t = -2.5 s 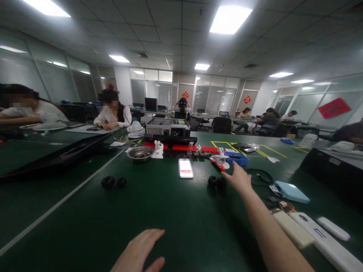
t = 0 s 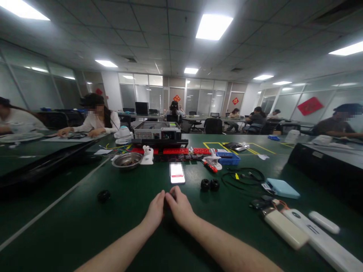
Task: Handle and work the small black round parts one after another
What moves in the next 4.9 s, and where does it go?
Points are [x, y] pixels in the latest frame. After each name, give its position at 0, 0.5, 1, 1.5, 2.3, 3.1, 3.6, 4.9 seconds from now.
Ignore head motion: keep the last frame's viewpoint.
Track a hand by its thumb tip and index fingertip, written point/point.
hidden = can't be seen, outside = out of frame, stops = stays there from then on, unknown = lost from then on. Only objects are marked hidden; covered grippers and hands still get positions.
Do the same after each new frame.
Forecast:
left hand: [167, 192]/[170, 200] [166, 191]/[168, 198] [170, 194]/[168, 193] [169, 195]/[167, 193] [172, 197]/[174, 193] [173, 195]/[171, 194] [170, 192]/[174, 197] [173, 206]/[174, 192]
right hand: [168, 193]/[170, 198] [169, 194]/[169, 198] [177, 189]/[172, 203] [176, 189]/[171, 200] [176, 188]/[171, 198] [175, 196]/[178, 180] [173, 201]/[173, 188] [178, 188]/[177, 197]

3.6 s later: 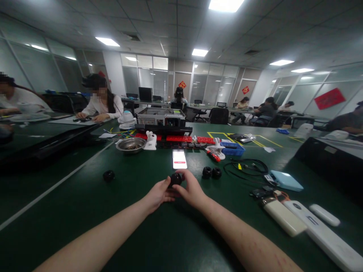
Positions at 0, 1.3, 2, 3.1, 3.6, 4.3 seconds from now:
black round threaded plastic connector: [176, 180] [174, 184] [172, 178] [166, 177] [171, 185] [172, 186]
left hand: [172, 177]/[176, 182] [175, 190]/[176, 177] [166, 173]/[177, 183] [172, 180]/[170, 172] [169, 173]/[174, 184] [171, 178]/[174, 187]
right hand: [176, 185]/[176, 173] [181, 173]/[179, 182] [179, 182]/[175, 172] [179, 177]/[177, 174] [173, 193]/[173, 181] [179, 191]/[170, 178]

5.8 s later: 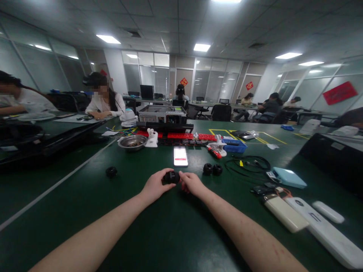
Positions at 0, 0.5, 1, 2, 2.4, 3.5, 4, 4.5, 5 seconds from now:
left hand: [174, 184]/[174, 171] [173, 174]/[174, 176] [175, 186]/[175, 173] [175, 182]/[174, 173] [175, 180]/[173, 176] [173, 181]/[173, 169] [174, 180]/[172, 178] [173, 181]/[172, 172] [175, 185]/[174, 174]
right hand: [180, 171]/[178, 182] [176, 183]/[176, 172] [178, 174]/[178, 181] [178, 173]/[177, 178] [179, 182]/[175, 167] [176, 180]/[175, 169] [175, 183]/[177, 174] [180, 176]/[178, 174] [177, 180]/[178, 175]

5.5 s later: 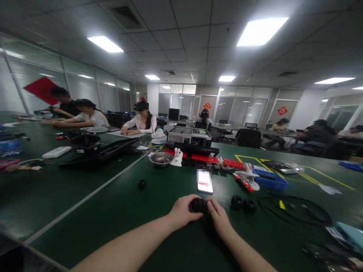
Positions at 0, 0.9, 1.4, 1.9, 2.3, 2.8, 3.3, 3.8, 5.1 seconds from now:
left hand: [203, 216]/[202, 200] [202, 203]/[201, 204] [203, 216]/[203, 200] [202, 206]/[200, 203] [203, 213]/[203, 200] [202, 209]/[201, 200] [200, 199]/[199, 207] [202, 211]/[201, 197] [201, 202]/[199, 203]
right hand: [207, 202]/[205, 204] [204, 212]/[204, 197] [207, 203]/[206, 207] [205, 212]/[205, 198] [208, 202]/[205, 209] [206, 206]/[203, 198] [205, 213]/[203, 199] [207, 202]/[204, 211] [203, 212]/[204, 200]

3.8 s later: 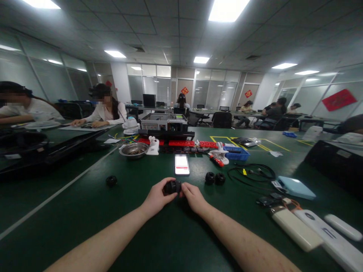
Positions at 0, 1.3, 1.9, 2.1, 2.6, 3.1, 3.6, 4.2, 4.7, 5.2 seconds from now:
left hand: [176, 194]/[176, 181] [175, 187]/[174, 187] [177, 191]/[175, 178] [176, 190]/[175, 181] [177, 191]/[175, 179] [174, 185]/[174, 184] [176, 195]/[176, 182] [173, 183]/[173, 188] [175, 192]/[174, 181] [175, 186]/[175, 185]
right hand: [182, 185]/[179, 193] [178, 195]/[178, 183] [181, 184]/[179, 189] [179, 187]/[178, 188] [179, 186]/[179, 185] [177, 193]/[176, 182] [181, 184]/[181, 196] [176, 198]/[176, 187] [184, 181]/[180, 190] [179, 191]/[178, 182]

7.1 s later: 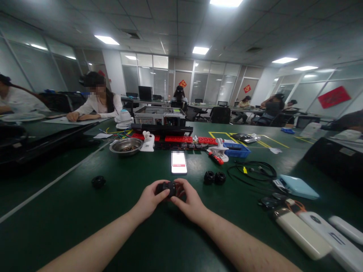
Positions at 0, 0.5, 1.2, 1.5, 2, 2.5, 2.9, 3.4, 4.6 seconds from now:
left hand: [169, 190]/[170, 183] [173, 204]/[176, 186] [172, 197]/[172, 184] [171, 198]/[172, 183] [171, 193]/[171, 187] [171, 196]/[171, 181] [168, 187]/[169, 186] [171, 199]/[172, 183] [173, 192]/[172, 183]
right hand: [174, 197]/[174, 183] [179, 186]/[176, 196] [180, 186]/[177, 184] [178, 186]/[178, 195] [176, 192]/[173, 192] [180, 184]/[178, 197] [174, 195]/[171, 183] [178, 186]/[179, 198] [177, 193]/[174, 182]

